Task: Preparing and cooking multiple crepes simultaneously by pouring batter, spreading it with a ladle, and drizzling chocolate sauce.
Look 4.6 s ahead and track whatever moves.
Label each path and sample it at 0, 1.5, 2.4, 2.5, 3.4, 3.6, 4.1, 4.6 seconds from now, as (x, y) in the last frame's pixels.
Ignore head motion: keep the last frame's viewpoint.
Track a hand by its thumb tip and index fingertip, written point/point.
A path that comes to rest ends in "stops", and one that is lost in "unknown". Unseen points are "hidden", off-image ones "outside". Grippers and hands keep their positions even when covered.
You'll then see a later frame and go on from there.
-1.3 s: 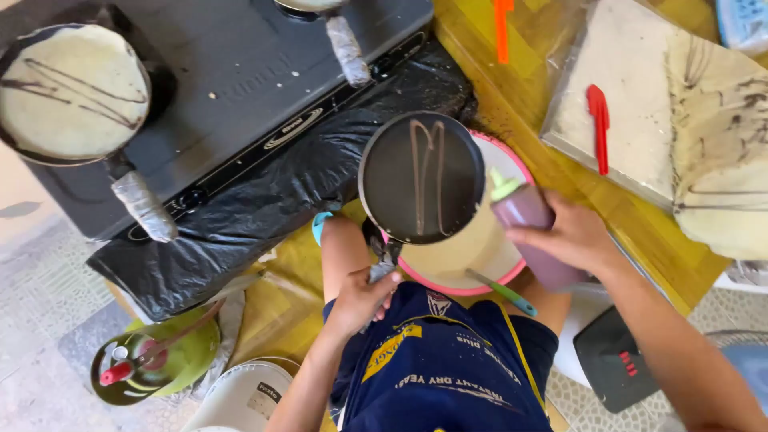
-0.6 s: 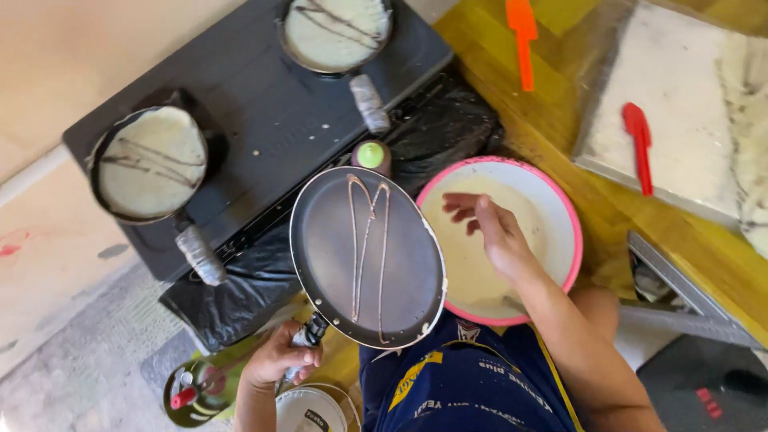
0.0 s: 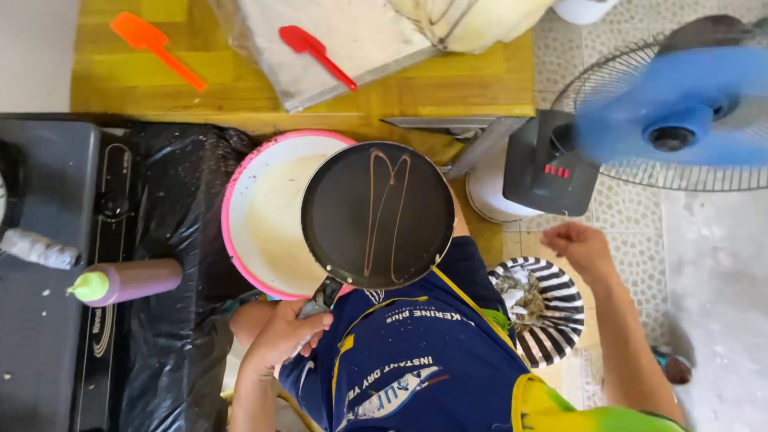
small black frying pan with wrapped handle: (377, 215) (243, 248) (255, 225) (237, 229) (292, 196) (310, 218) (309, 197) (282, 220)
metal ladle with green handle: hidden (374, 231) (286, 236) (274, 228) (288, 221) (320, 193) (339, 182) (366, 207)
thin crepe with chocolate zigzag: hidden hidden hidden hidden hidden hidden (308, 197) (283, 219)
left hand: (332, 317)/(325, 320) (280, 332)/(283, 352) (265, 294)/(281, 311) (256, 291)/(275, 309) (297, 251)/(317, 270) (312, 267)/(319, 290) (320, 284)/(329, 300) (286, 302)/(277, 312)
right hand: (541, 239)/(545, 236) (400, 221)/(400, 223) (384, 212)/(363, 201) (380, 206)/(354, 194) (387, 213)/(367, 193) (403, 199)/(394, 176) (424, 196)/(412, 170) (425, 209)/(418, 191)

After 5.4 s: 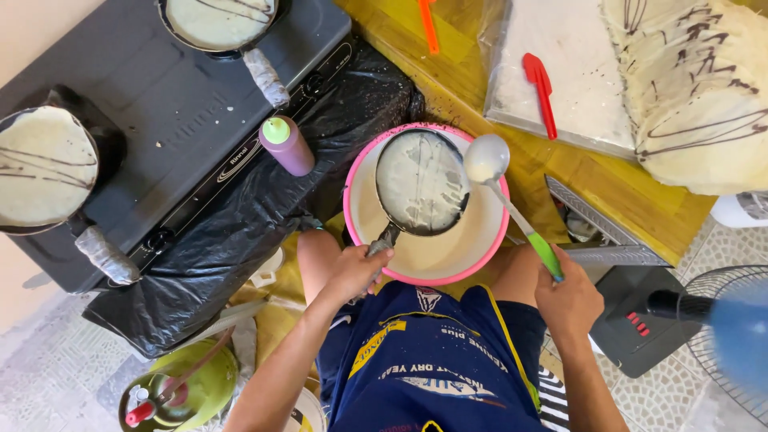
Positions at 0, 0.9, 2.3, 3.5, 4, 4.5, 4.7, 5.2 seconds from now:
small black frying pan with wrapped handle: (422, 182) (416, 170) (286, 103) hidden hidden hidden (47, 177) (47, 177)
small black frying pan with wrapped handle: (40, 169) (40, 169) outside (704, 109) outside outside outside (167, 189)
metal ladle with green handle: (514, 212) (510, 230) hidden (479, 277) stops
thin crepe with chocolate zigzag: (41, 167) (41, 167) outside (690, 116) (668, 58) (654, 20) stops
thin crepe with chocolate zigzag: (422, 182) (416, 170) (286, 102) hidden hidden hidden (47, 176) (47, 176)
left hand: (390, 254)/(384, 267) (387, 248)/(367, 256) (224, 217)/(242, 232) unknown
right hand: (543, 268)/(554, 247) (539, 281)/(550, 259) (29, 229)/(42, 235) (651, 222)/(643, 221) (692, 70)/(730, 37) (712, 48)/outside (629, 51)/(637, 42) (316, 196)/(335, 185)

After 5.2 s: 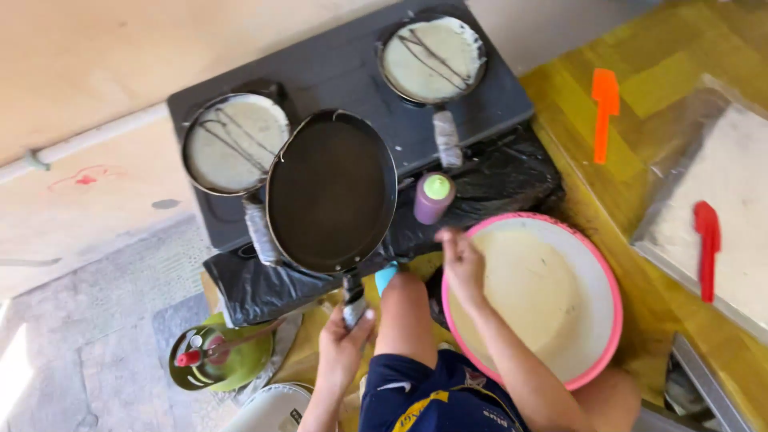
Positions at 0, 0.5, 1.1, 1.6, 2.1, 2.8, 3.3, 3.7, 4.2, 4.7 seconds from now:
small black frying pan with wrapped handle: (331, 192) (392, 241) (563, 313) (325, 194) (459, 253) (508, 268) (520, 251) (514, 247) (569, 293) (592, 306)
chocolate sauce squeeze bottle with green cap: (433, 198) (496, 260) (636, 358) (467, 220) (416, 194) stops
metal ladle with green handle: (551, 385) (551, 385) (551, 385) (551, 385) (529, 365) (607, 359) (599, 296) (604, 290) (610, 308) (650, 322)
left hand: (375, 314)/(371, 314) (384, 332)/(370, 354) (497, 372)/(482, 383) (353, 319)/(353, 336) (413, 349)/(402, 361) (447, 309)/(422, 301) (470, 291)/(457, 309) (470, 319)/(473, 337) (515, 312)/(500, 333) (506, 350)/(492, 359)
right hand: (436, 242)/(455, 238) (475, 269)/(502, 230) (607, 392)/(634, 354) (448, 236)/(475, 199) (534, 364)/(544, 356) (673, 420)/(660, 396) (652, 371)/(651, 344) (655, 362)/(653, 337) (641, 387)/(655, 360) (666, 401)/(684, 375)

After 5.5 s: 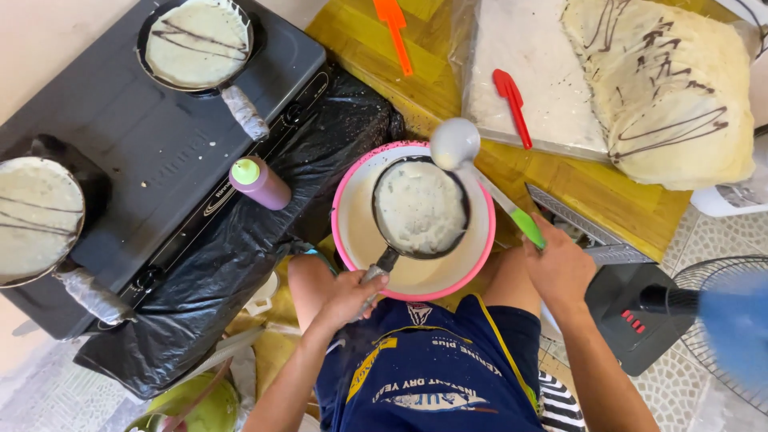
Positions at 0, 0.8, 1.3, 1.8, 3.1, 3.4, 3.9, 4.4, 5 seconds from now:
small black frying pan with wrapped handle: (420, 208) (398, 203) (368, 200) (202, 34) (200, 53) stops
small black frying pan with wrapped handle: (197, 44) (197, 44) (194, 37) outside outside (295, 102) (163, 261) (417, 231) (346, 193)
chocolate sauce squeeze bottle with green cap: (260, 182) (260, 182) (260, 182) (260, 182) (260, 182) (260, 182) (263, 183) (452, 209) (458, 208)
metal ladle with green handle: (493, 192) (459, 277) (470, 281) stops
thin crepe with chocolate zigzag: (197, 43) (197, 43) (192, 36) outside (606, 33) stops
left hand: (385, 277)/(379, 290) (357, 268)/(342, 275) (370, 270)/(363, 290) (255, 95)/(270, 110) (391, 208)/(395, 206) (394, 210)/(377, 193) (226, 351)/(232, 369) (391, 302)/(389, 316) (341, 289)/(346, 298)
right hand: (524, 240)/(533, 219) (467, 287)/(475, 283) (251, 111)/(259, 118) (408, 61)/(385, 68) (629, 60)/(641, 34) (407, 170)/(375, 196) (250, 199)/(270, 156) (458, 247)/(457, 204) (423, 214)/(447, 169)

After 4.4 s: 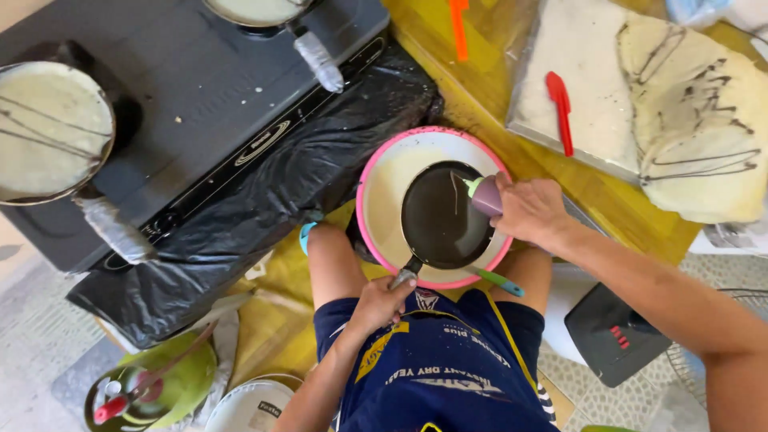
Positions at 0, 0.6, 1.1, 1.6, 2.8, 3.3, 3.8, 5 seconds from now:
small black frying pan with wrapped handle: (449, 215) (385, 161) (235, 171) (412, 200) (412, 170) (471, 170) (488, 192) (449, 200)
chocolate sauce squeeze bottle with green cap: (492, 198) (508, 196) (393, 167) (295, 143) stops
metal ladle with green handle: (492, 278) (492, 278) (487, 260) (482, 243) (491, 163) (501, 192) (537, 190) (479, 268)
left hand: (414, 281)/(406, 294) (370, 260)/(370, 270) (293, 297)/(291, 311) (376, 268)/(355, 271) (381, 229)/(392, 252) (431, 218)/(432, 242) (434, 257)/(425, 271) (388, 253)/(384, 255)
right hand: (493, 237)/(496, 194) (475, 196)/(499, 156) (318, 173)/(321, 144) (516, 256)/(515, 256) (547, 215)/(546, 192) (548, 246)/(553, 219) (567, 250)/(578, 225) (497, 282)/(493, 271)

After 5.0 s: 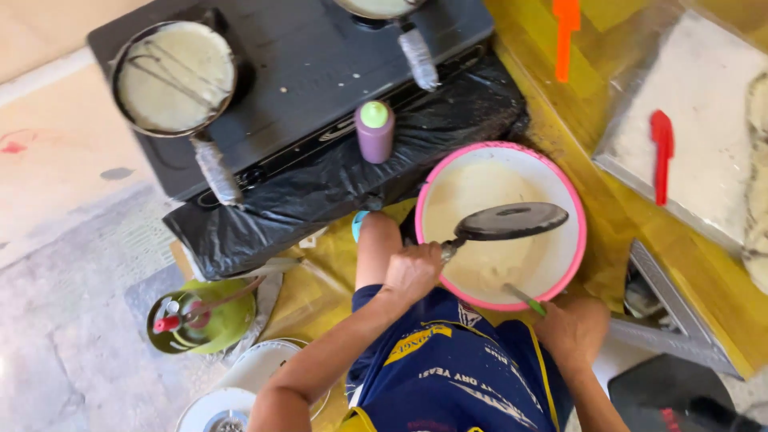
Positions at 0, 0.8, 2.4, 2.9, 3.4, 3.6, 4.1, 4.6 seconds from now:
small black frying pan with wrapped handle: (175, 79) (176, 77) outside outside outside outside (350, 117) (308, 173)
small black frying pan with wrapped handle: (511, 221) (473, 147) hidden (182, 90) stops
chocolate sauce squeeze bottle with green cap: (374, 131) (374, 131) (374, 131) (374, 131) (374, 131) (374, 131) (393, 138) (414, 145)
thin crepe with chocolate zigzag: (175, 78) (175, 75) hidden hidden hidden outside stops
left hand: (435, 257)/(432, 258) (401, 231)/(401, 240) unknown
right hand: (539, 317)/(538, 305) (188, 142)/(187, 149) outside outside outside outside (411, 217)/(417, 225) (400, 154)/(430, 116)

